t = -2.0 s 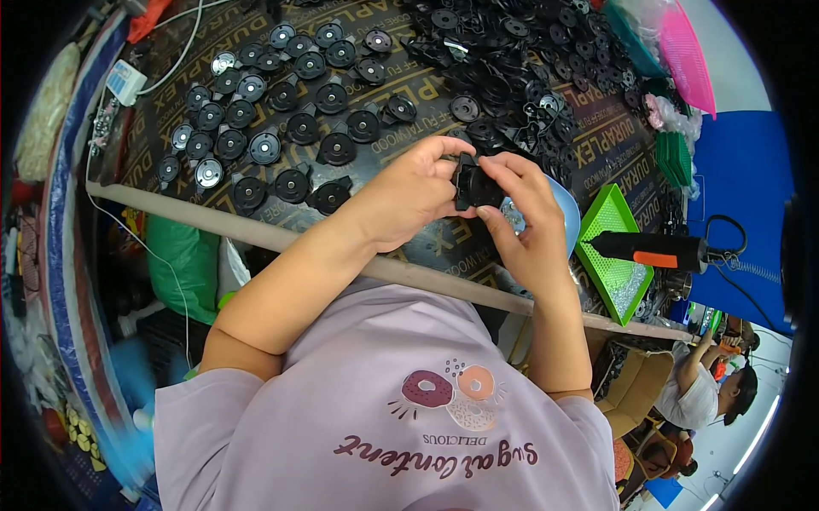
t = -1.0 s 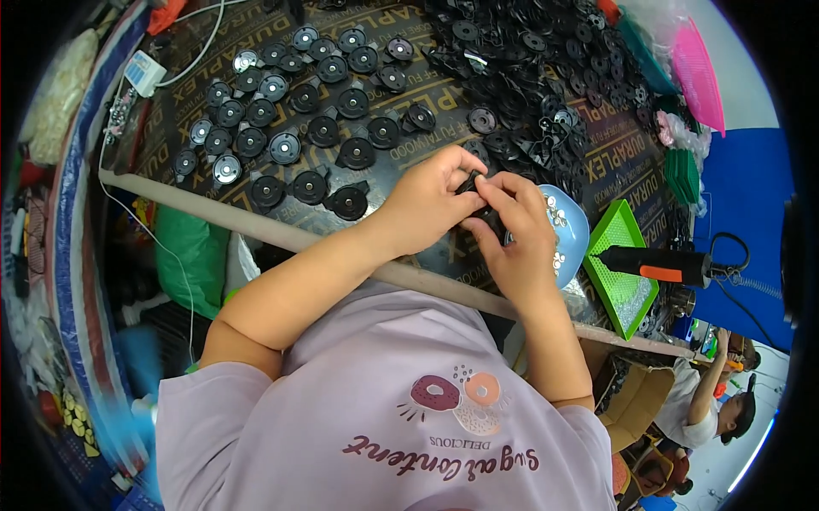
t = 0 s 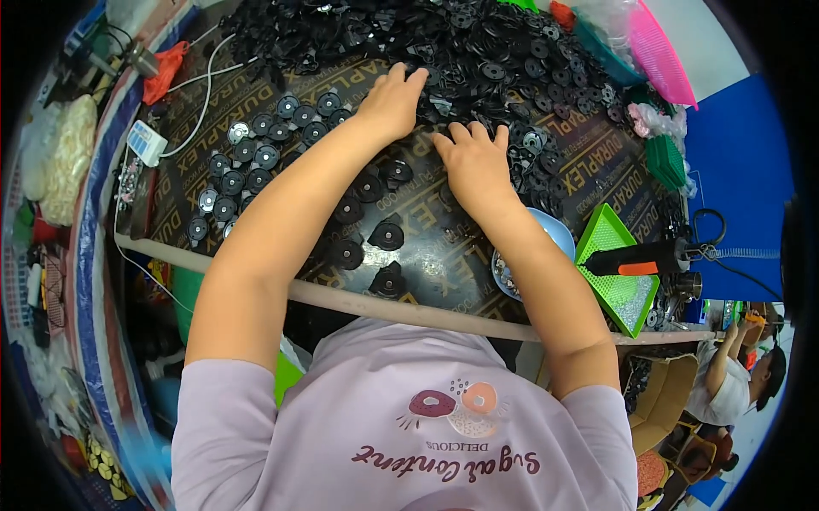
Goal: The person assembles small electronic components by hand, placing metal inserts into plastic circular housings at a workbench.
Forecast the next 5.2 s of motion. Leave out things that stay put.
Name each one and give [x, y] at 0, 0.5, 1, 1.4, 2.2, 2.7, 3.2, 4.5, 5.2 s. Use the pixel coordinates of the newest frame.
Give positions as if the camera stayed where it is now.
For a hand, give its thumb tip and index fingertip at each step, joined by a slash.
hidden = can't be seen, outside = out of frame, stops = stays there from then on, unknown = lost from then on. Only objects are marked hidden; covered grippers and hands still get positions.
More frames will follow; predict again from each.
black plastic housing base: hidden hidden hidden hidden [472, 211] [478, 232] [452, 228] [443, 229] [453, 221]
small metal insert: hidden hidden hidden hidden [512, 235] [488, 231] [454, 228] hidden hidden
left hand: [408, 103]/[419, 77] [455, 123]/[472, 91] [420, 137]/[422, 122] [475, 131]/[469, 120] [471, 209]/[476, 181] [478, 234]/[489, 205] [454, 226]/[457, 199] [449, 221]/[458, 193] [454, 231]/[467, 193]
right hand: [453, 158]/[440, 138] [494, 164]/[498, 137] [489, 190]/[489, 180] [522, 263]/[523, 251] [518, 242]/[520, 237] [495, 246]/[496, 234] [494, 212]/[490, 201] [460, 215]/[441, 198] [464, 247]/[469, 202]

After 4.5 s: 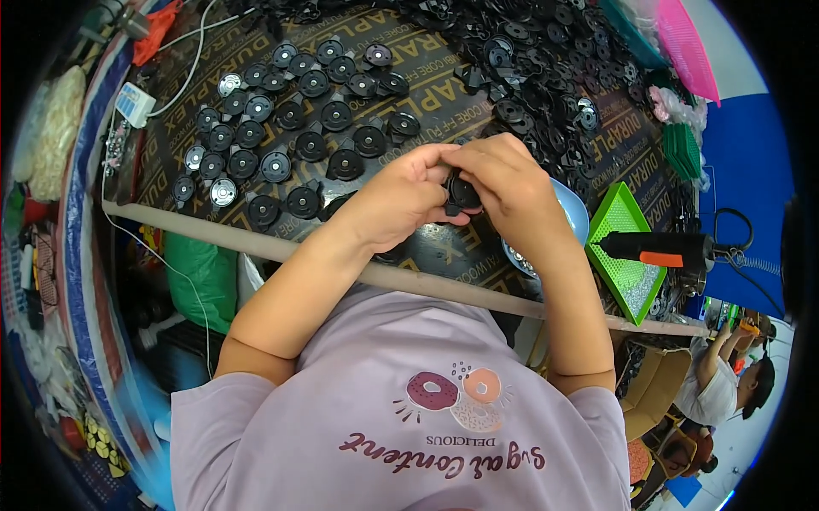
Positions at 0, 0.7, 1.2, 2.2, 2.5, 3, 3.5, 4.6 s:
black plastic disc cover: [465, 189] [474, 187] [436, 82] [421, 89] stops
black plastic housing base: hidden hidden hidden [528, 144] [491, 167] [489, 191] [502, 202] [420, 161]
small metal insert: hidden hidden hidden hidden hidden [520, 207] [512, 202] [424, 160]
left hand: [460, 184]/[469, 154] [465, 195]/[480, 154] [434, 89]/[441, 71] [540, 160]/[537, 139] [493, 171]/[506, 142] [489, 196]/[501, 163] [498, 208]/[516, 178] [420, 155]/[421, 128]
right hand: [472, 178]/[453, 158] [473, 214]/[483, 164] [503, 203]/[517, 167] [534, 223]/[536, 216] [524, 229]/[525, 224] [524, 212]/[526, 210] [518, 205]/[519, 205] [460, 149]/[457, 132]

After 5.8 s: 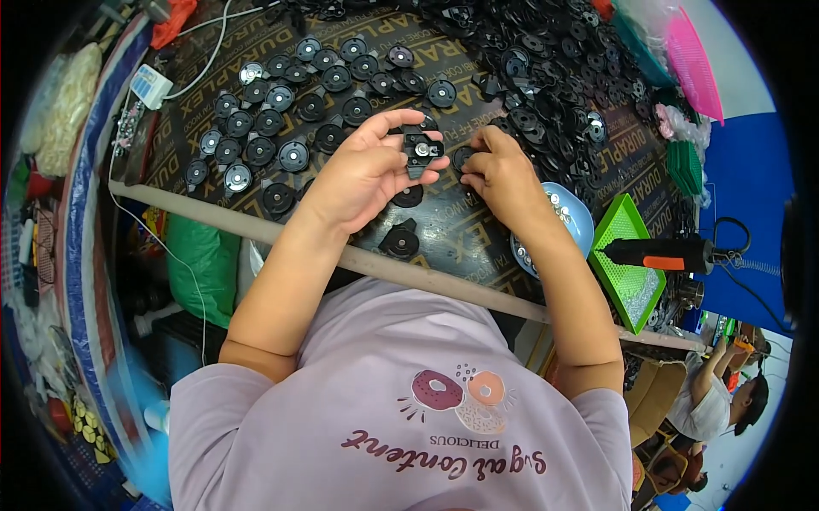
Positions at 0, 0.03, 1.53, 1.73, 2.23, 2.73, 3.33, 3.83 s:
black plastic housing base: [420, 149] [420, 149] [462, 176] hidden hidden hidden hidden hidden
black plastic disc cover: [466, 160] [466, 159] [474, 185] [453, 145] [462, 152] [453, 151] stops
black plastic housing base: hidden hidden hidden hidden hidden hidden [535, 76] [504, 159]
small metal insert: hidden hidden hidden hidden hidden hidden [541, 219] [522, 177]
left hand: [406, 154]/[421, 117] [407, 155]/[422, 117] [475, 187]/[480, 157] [460, 157]/[469, 134] [455, 143]/[462, 129] [491, 76]/[495, 66] [525, 86]/[544, 70] [511, 171]/[517, 143]
right hand: [470, 178]/[469, 168] [470, 176]/[470, 167] [479, 210]/[473, 174] [519, 214]/[530, 175] [544, 235]/[547, 229] [542, 236]/[546, 235] [542, 224]/[542, 222] [531, 179]/[526, 172]

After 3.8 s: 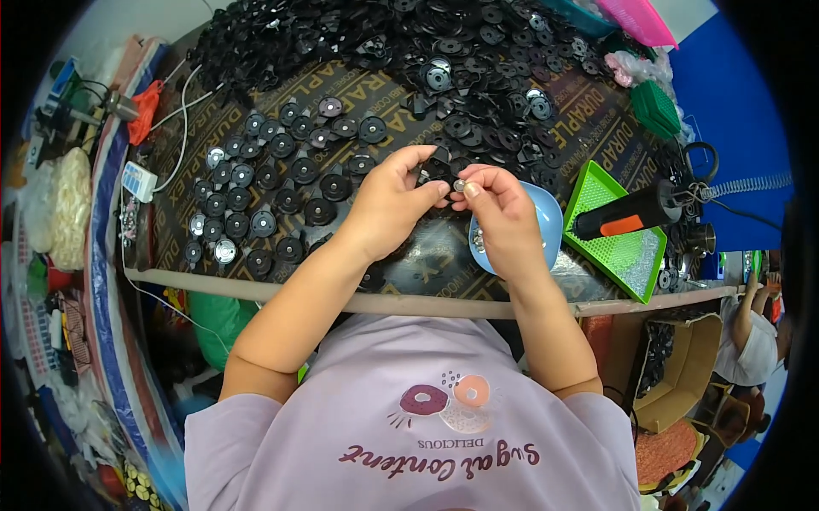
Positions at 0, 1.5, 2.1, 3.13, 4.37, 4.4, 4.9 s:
black plastic housing base: [438, 174] [393, 193] [421, 200] [422, 215] hidden hidden hidden
small metal insert: [459, 185] [397, 192] [422, 200] hidden hidden hidden hidden
black plastic disc cover: hidden [452, 180] [462, 182] [444, 192] [433, 215] [435, 217] [391, 228]
left hand: [446, 183]/[448, 154] [392, 188]/[395, 172] [412, 200]/[423, 171] [418, 182]/[425, 181] [416, 191]/[433, 179] [423, 197]/[435, 181] [393, 228]/[399, 205]
right hand: [468, 184]/[463, 179] [446, 197]/[447, 161] [484, 187]/[455, 154] [442, 216]/[446, 170] [444, 231]/[421, 186] [442, 232]/[419, 188] [500, 247]/[497, 209]

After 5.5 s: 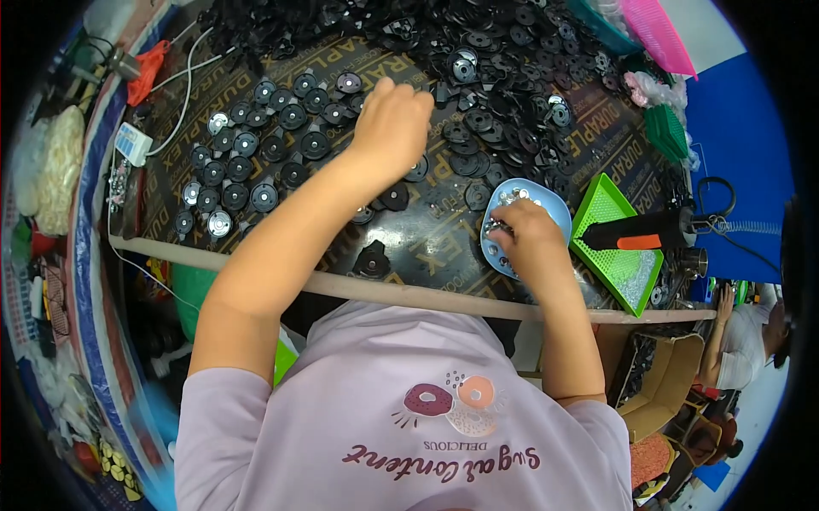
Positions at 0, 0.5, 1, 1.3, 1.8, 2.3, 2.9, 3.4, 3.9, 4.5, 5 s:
black plastic housing base: hidden hidden [447, 180] [460, 204] [458, 195] [443, 192] [414, 182] [429, 179] [425, 188] [443, 189] [441, 200]
small metal insert: hidden hidden [497, 208] [490, 200] [470, 199] [447, 198] [416, 182] [434, 178] [439, 182] [446, 186] hidden
black plastic disc cover: hidden hidden hidden hidden hidden hidden hidden [460, 171] [439, 188] [490, 183] [448, 196]
left hand: [423, 123]/[422, 113] [445, 107]/[444, 85] [461, 187]/[454, 161] [458, 200]/[467, 184] [458, 202]/[461, 181] [445, 199]/[445, 180] [413, 180]/[419, 156] [433, 195]/[432, 154] [447, 187]/[447, 182] [422, 162]/[441, 149] [430, 172]/[459, 168]
right hand: [498, 233]/[500, 218] [519, 219]/[519, 206] [498, 206]/[498, 201] [498, 203]/[493, 189] [475, 200]/[473, 191] [456, 197]/[463, 193] [464, 120]/[462, 110] [485, 161]/[481, 159] [463, 210]/[465, 164] [515, 203]/[485, 164] [450, 226]/[461, 177]

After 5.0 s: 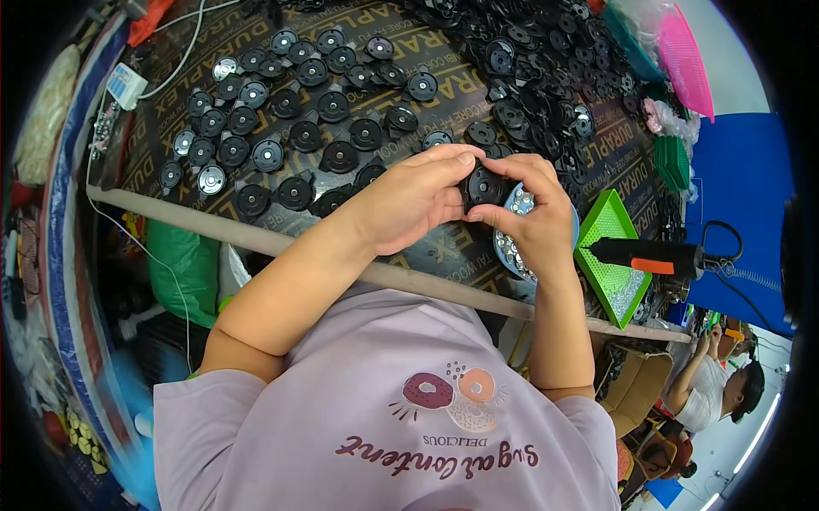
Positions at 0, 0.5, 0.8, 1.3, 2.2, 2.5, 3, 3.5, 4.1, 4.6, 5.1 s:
black plastic disc cover: [484, 187] [471, 169] [470, 140] [469, 103] [453, 108] stops
black plastic housing base: hidden hidden hidden hidden hidden hidden [504, 124] [481, 196] [510, 201] [515, 204] [507, 195]
left hand: [463, 157]/[490, 158] [472, 168]/[479, 149] [466, 99]/[472, 95] [460, 103]/[463, 85] [463, 52]/[456, 38] [490, 44]/[502, 34] [504, 117]/[521, 114] [497, 204]/[504, 199] [519, 220]/[523, 216] [515, 222]/[521, 219] [508, 217]/[518, 176]
right hand: [470, 216]/[492, 168] [469, 215]/[498, 166] [516, 241]/[528, 211] [520, 233]/[521, 225] [521, 248]/[529, 244] [533, 239]/[535, 234] [517, 221]/[521, 213] [530, 211]/[515, 202] [541, 217]/[525, 205] [534, 223]/[531, 218] [520, 204]/[519, 201]

